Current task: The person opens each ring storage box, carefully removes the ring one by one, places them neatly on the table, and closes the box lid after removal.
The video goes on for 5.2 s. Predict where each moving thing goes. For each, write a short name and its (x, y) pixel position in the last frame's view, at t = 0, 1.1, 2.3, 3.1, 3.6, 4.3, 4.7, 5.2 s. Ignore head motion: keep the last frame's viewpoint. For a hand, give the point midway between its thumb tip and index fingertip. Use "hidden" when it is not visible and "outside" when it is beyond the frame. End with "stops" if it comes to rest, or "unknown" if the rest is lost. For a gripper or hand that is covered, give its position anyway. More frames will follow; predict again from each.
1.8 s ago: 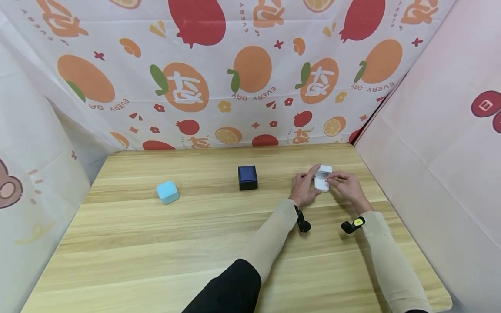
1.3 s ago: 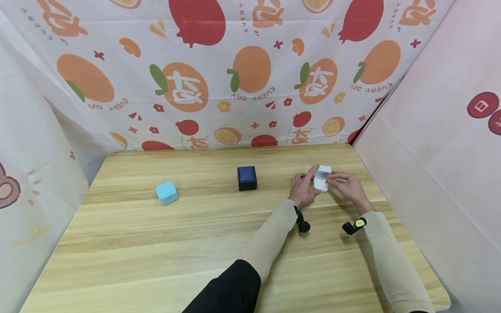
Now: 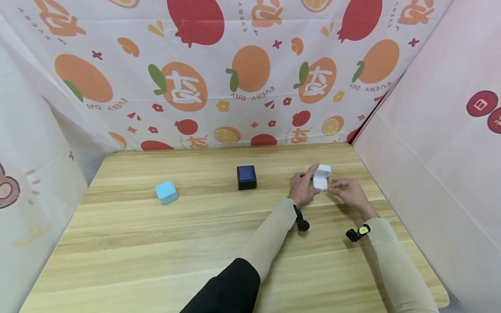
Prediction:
left hand: (307, 177) (307, 177) (306, 176) (306, 176) (306, 177) (303, 179) (299, 171) (286, 165)
right hand: (317, 191) (314, 199) (313, 198) (315, 196) (315, 196) (317, 192) (321, 186) (325, 173)

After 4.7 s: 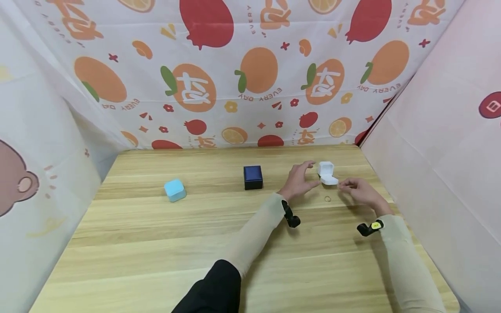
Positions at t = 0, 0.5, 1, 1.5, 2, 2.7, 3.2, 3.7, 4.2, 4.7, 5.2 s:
left hand: (306, 172) (292, 165) (276, 155) (258, 151) (244, 152) (227, 155) (222, 159) (223, 163) (226, 171) (232, 175) (232, 176)
right hand: (327, 188) (331, 174) (320, 161) (310, 155) (298, 153) (278, 151) (268, 154) (260, 160) (252, 168) (250, 171) (248, 171)

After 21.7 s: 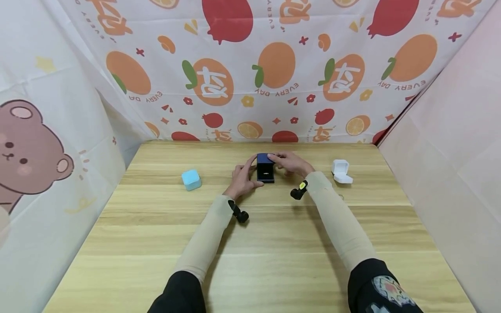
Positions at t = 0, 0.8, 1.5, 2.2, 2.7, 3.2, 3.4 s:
right hand: (256, 159) (256, 157) (256, 154) (257, 155) (258, 155) (261, 149) (263, 146)

